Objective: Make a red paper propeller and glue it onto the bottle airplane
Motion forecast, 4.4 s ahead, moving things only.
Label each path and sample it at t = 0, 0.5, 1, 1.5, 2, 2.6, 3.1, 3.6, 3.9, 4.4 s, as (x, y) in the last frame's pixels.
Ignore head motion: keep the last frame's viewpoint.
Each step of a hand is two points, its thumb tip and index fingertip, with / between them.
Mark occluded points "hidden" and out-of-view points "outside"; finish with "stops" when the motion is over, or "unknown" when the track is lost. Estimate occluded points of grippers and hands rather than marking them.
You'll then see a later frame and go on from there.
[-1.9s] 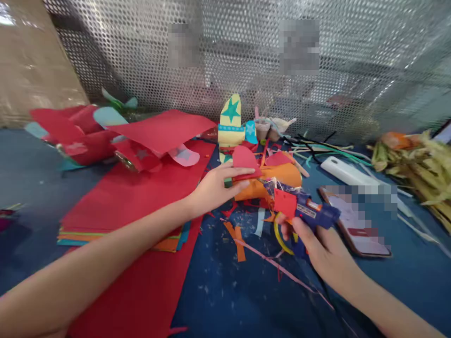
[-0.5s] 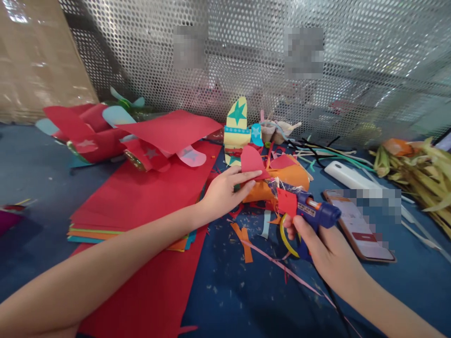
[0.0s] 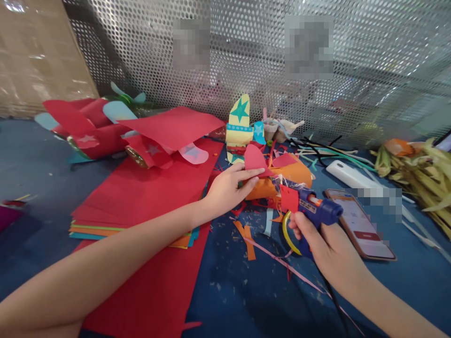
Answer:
blue hot glue gun: (309, 208) (305, 207) (306, 206) (312, 206) (313, 206) (327, 206) (356, 229) (373, 273) (327, 253) (311, 237)
left hand: (255, 178)/(262, 171) (254, 178)/(262, 169) (254, 178)/(262, 170) (254, 178)/(262, 170) (255, 178)/(262, 170) (255, 178)/(261, 172) (260, 185)/(261, 183) stops
right hand: (292, 216)/(291, 222) (292, 216)/(291, 224) (293, 213)/(296, 226) (297, 213)/(297, 224) (299, 215)/(300, 229) (313, 211)/(304, 228) (336, 231)/(314, 230) (345, 282)/(347, 251) (329, 260)/(329, 246) (307, 198)/(286, 184)

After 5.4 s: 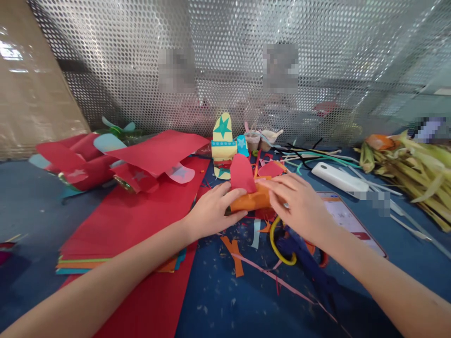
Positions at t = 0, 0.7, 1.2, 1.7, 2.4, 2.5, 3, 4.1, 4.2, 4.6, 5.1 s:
bottle wrapped in orange paper: (255, 196) (247, 186) (238, 170) (233, 165) (233, 166) (234, 168) (236, 166) (248, 159) (246, 159) (248, 164) (247, 172)
red paper wing: (242, 174) hidden hidden hidden hidden hidden hidden (220, 155) (214, 153) (214, 154) (209, 167)
red paper wing: (271, 170) (271, 170) (271, 170) (271, 170) (271, 170) (270, 169) (301, 148) (263, 199) (262, 197) (265, 200) (272, 193)
pale wooden stick: hidden (260, 203) (260, 203) (254, 201) (246, 218) stops
left hand: (244, 209)/(245, 193) (230, 191)/(222, 174) (221, 181)/(211, 167) (217, 177)/(207, 168) (217, 177)/(207, 168) (217, 178)/(208, 168) (214, 174)/(208, 167) (235, 192)/(221, 157) (236, 193)/(223, 158) (238, 196)/(226, 164) (247, 213)/(231, 176)
right hand: (272, 193)/(258, 185) (270, 187)/(270, 174) (295, 175)/(304, 187) (270, 206)/(265, 205) (283, 171)/(284, 169) (277, 170)/(278, 167) (315, 140)/(308, 137) (260, 174)/(277, 168) (261, 174)/(278, 168) (258, 175)/(270, 170) (260, 177)/(268, 173)

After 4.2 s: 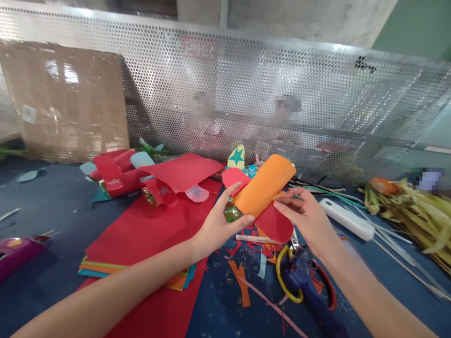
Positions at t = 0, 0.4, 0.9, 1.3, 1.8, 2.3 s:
bottle wrapped in orange paper: (262, 188) (263, 192) (261, 199) (260, 200) (253, 209) (259, 211)
red paper wing: (235, 179) (235, 180) (229, 190) (229, 192) hidden hidden
red paper wing: (275, 223) (277, 226) (283, 220) (283, 222) (274, 227) (260, 293)
left hand: (252, 216)/(242, 184) (253, 220)/(243, 189) (259, 237)/(246, 200) (259, 237)/(246, 200) (241, 224)/(236, 188) (242, 227)/(243, 198)
right hand: (274, 202)/(288, 199) (271, 203)/(281, 199) (272, 205)/(279, 202) (272, 205)/(278, 203) (274, 209)/(273, 203) (272, 261)/(267, 258)

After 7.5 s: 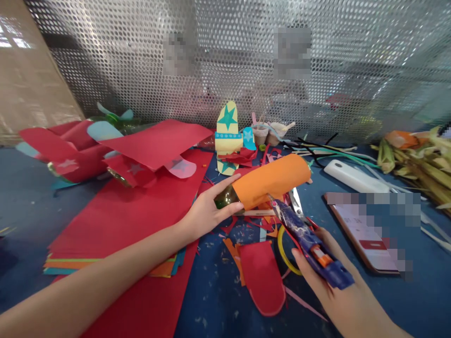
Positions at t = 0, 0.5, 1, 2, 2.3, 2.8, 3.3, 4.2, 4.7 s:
blue hot glue gun: (310, 244) (315, 240) (303, 254) (294, 260) (292, 261) (309, 246) (318, 243) (318, 254) (317, 261)
red paper wing: (263, 277) (263, 277) (263, 277) (263, 277) (263, 277) (263, 277) (263, 277) (262, 278) (271, 228)
right hand: (302, 254)/(296, 252) (317, 253)/(299, 252) (302, 272)/(287, 265) (295, 274)/(290, 251) (289, 267)/(285, 252) (304, 257)/(298, 258) (319, 256)/(322, 242) (269, 242)/(264, 249) (289, 211)/(283, 207)

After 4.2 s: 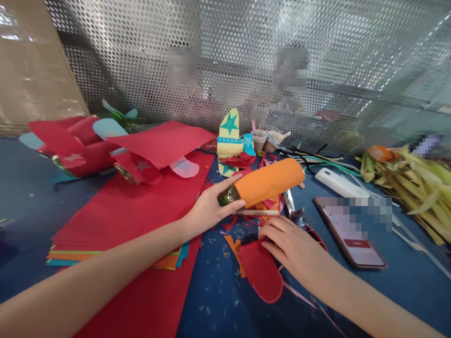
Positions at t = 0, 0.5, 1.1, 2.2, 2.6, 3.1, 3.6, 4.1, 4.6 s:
bottle wrapped in orange paper: (266, 183) (268, 186) (269, 185) (268, 186) (268, 186) (268, 187) (268, 188) (271, 199) (269, 188)
red paper wing: hidden hidden hidden hidden hidden hidden hidden (256, 169) (268, 152)
red paper wing: (261, 269) (270, 222) (264, 217) (263, 218) (263, 218) (265, 219) (261, 222) (248, 226) (234, 195)
left hand: (245, 202)/(242, 175) (247, 207)/(244, 178) (249, 209)/(244, 179) (249, 211)/(245, 180) (249, 212)/(245, 180) (250, 213)/(245, 179) (242, 196)/(243, 179) (236, 210)/(243, 158) (220, 157)/(222, 154)
right hand: (267, 238)/(262, 244) (286, 209)/(280, 205) (281, 203)/(278, 202) (280, 202)/(281, 206) (276, 203)/(275, 206) (284, 200)/(280, 201) (292, 197)/(287, 198) (288, 220)/(289, 179) (277, 216)/(290, 182)

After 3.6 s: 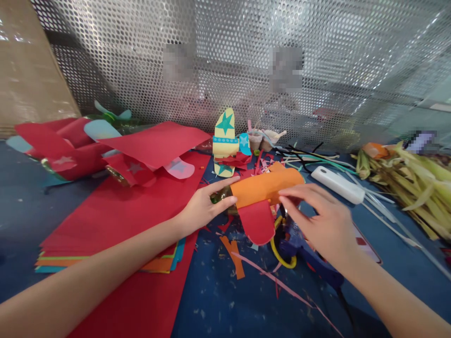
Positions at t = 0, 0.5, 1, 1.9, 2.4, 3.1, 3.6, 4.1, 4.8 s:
bottle wrapped in orange paper: (263, 188) (266, 199) (263, 188) (253, 198) (254, 197) (278, 175) (243, 198) (253, 217) (253, 224)
red paper wing: hidden (251, 169) (262, 152) (259, 167) (260, 165) (289, 150) (221, 176) (246, 180) (242, 185)
red paper wing: (256, 223) (242, 227) (228, 197) (220, 204) (211, 207) (237, 168) (277, 188) (294, 221) (292, 219)
left hand: (237, 197)/(239, 180) (230, 212)/(237, 158) (213, 158)/(217, 155) (226, 191)/(226, 170) (223, 185)/(222, 169) (255, 202)/(254, 218) (255, 208)/(248, 199) (258, 227)/(252, 201) (253, 207)/(257, 214)
right hand: (287, 197)/(281, 197) (284, 220)/(283, 179) (272, 216)/(285, 182) (263, 228)/(270, 192) (264, 226)/(272, 191) (283, 211)/(297, 178) (262, 250)/(262, 210) (295, 201)/(296, 194) (285, 218)/(287, 200)

